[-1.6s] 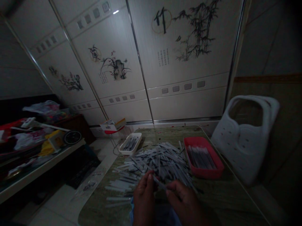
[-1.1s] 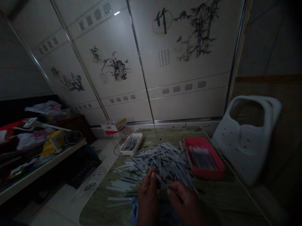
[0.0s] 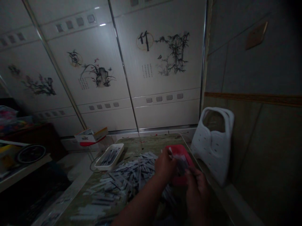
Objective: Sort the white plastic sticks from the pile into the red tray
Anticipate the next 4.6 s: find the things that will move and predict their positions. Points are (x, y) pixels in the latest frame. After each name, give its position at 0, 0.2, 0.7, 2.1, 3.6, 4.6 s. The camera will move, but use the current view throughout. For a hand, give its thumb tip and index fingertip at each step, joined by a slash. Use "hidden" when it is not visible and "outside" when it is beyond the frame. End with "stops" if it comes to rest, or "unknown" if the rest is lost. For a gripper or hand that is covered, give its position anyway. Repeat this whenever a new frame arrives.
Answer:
white plastic stick: (176, 160) (183, 162) hidden hidden hidden hidden
left hand: (173, 160)/(172, 155) (176, 161)/(175, 157) (167, 163)/(168, 164) (122, 204)/(122, 203) (136, 222)/outside (115, 210)/(118, 212)
right hand: (189, 170)/(189, 168) (191, 169)/(189, 168) (190, 170)/(188, 169) (159, 188)/(157, 190) (156, 200)/(148, 191) (157, 196)/(151, 187)

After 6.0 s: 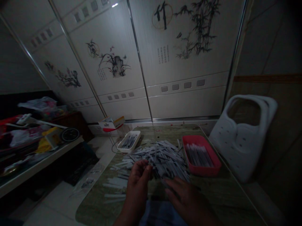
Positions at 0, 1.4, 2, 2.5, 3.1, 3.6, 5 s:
white plastic stick: (159, 178) (162, 184) stops
left hand: (150, 166)/(148, 163) (153, 197)/(155, 197) (155, 184)/(153, 186) (154, 185)/(151, 183) (156, 186)/(155, 185) (156, 188)/(156, 186) (152, 179)/(154, 178)
right hand: (168, 192)/(161, 184) (169, 189)/(162, 179) (170, 189)/(163, 180) (169, 191)/(162, 183) (167, 194)/(162, 187) (167, 194)/(162, 188) (168, 192)/(164, 194)

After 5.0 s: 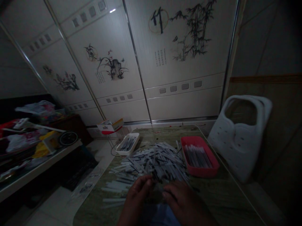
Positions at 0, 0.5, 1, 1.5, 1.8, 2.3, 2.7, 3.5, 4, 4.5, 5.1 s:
white plastic stick: (159, 186) (159, 187) (160, 186) (160, 187) (159, 186) (165, 183) (170, 187) (169, 188) (168, 189) (170, 188) (183, 174)
left hand: (151, 182)/(153, 181) (153, 181)/(154, 182) (155, 182)/(153, 186) (156, 180)/(154, 186) (155, 181)/(157, 181) (163, 187)/(163, 184) (174, 196)/(176, 193) (161, 201)/(163, 198) (160, 202)/(162, 202) (161, 201)/(164, 202) (150, 177)/(151, 171)
right hand: (166, 195)/(163, 197) (166, 193)/(163, 198) (165, 194)/(163, 197) (165, 193)/(163, 198) (166, 192)/(163, 196) (169, 182)/(165, 185) (175, 177)/(171, 178) (177, 175)/(181, 184) (176, 175)/(178, 187) (176, 175)/(174, 184) (185, 168)/(182, 170)

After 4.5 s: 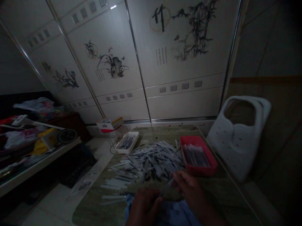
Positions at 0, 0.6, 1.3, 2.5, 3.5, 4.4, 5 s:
white plastic stick: (168, 186) (182, 172) (184, 169) (165, 174) (162, 175) (168, 170) (199, 148)
left hand: (160, 198)/(162, 199) (149, 175)/(150, 169) (151, 168)/(152, 169) (152, 169)/(153, 169) (154, 167)/(157, 166) (167, 165)/(164, 160) (202, 145)/(199, 144)
right hand: (174, 173)/(172, 182) (184, 167)/(181, 169) (184, 166)/(181, 168) (176, 173)/(175, 177) (171, 181)/(166, 181) (172, 177)/(167, 171) (225, 159)/(219, 157)

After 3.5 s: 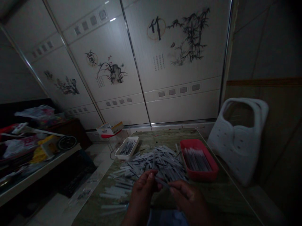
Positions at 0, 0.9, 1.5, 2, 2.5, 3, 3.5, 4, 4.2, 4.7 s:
white plastic stick: (162, 182) (168, 177) (199, 152) hidden hidden hidden hidden hidden hidden hidden
left hand: (154, 174)/(157, 173) (166, 171)/(164, 166) (201, 149)/(199, 148) (204, 151)/(203, 151) (177, 170)/(175, 166) (138, 191)/(139, 187) (141, 181)/(145, 173) (158, 183)/(159, 176) (159, 184)/(161, 178) (158, 181)/(161, 180)
right hand: (171, 188)/(167, 188) (173, 184)/(168, 178) (225, 164)/(219, 162) (224, 164)/(218, 161) (201, 171)/(194, 172) (176, 180)/(177, 189) (177, 179)/(177, 189) (179, 179)/(177, 189) stops

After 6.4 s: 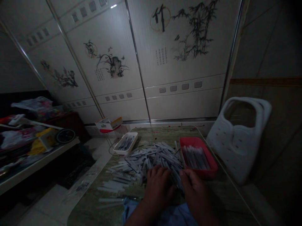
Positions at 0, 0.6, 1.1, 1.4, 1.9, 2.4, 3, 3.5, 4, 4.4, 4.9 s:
white plastic stick: hidden hidden hidden (161, 172) (158, 178) (126, 165) (114, 166) (114, 166) (115, 165) (116, 165) (118, 165)
thin dark rod: hidden hidden hidden hidden hidden hidden hidden hidden hidden (130, 178) (132, 170)
left hand: (174, 188)/(172, 172) (179, 189)/(175, 173) (161, 170)/(165, 166) (148, 165)/(153, 166) (146, 170)/(150, 176) (119, 163)/(123, 164) (107, 164)/(111, 164) (107, 165)/(112, 164) (108, 165)/(113, 165) (109, 164)/(113, 165) (113, 164)/(116, 165)
right hand: (181, 172)/(179, 178) (182, 172)/(180, 179) (180, 173)/(178, 180) (173, 180)/(172, 170) (169, 187)/(166, 181) (160, 191)/(158, 191) (133, 198)/(131, 195) (134, 198)/(130, 192) (133, 195)/(132, 192) (137, 187)/(137, 185) (134, 176)/(135, 172)

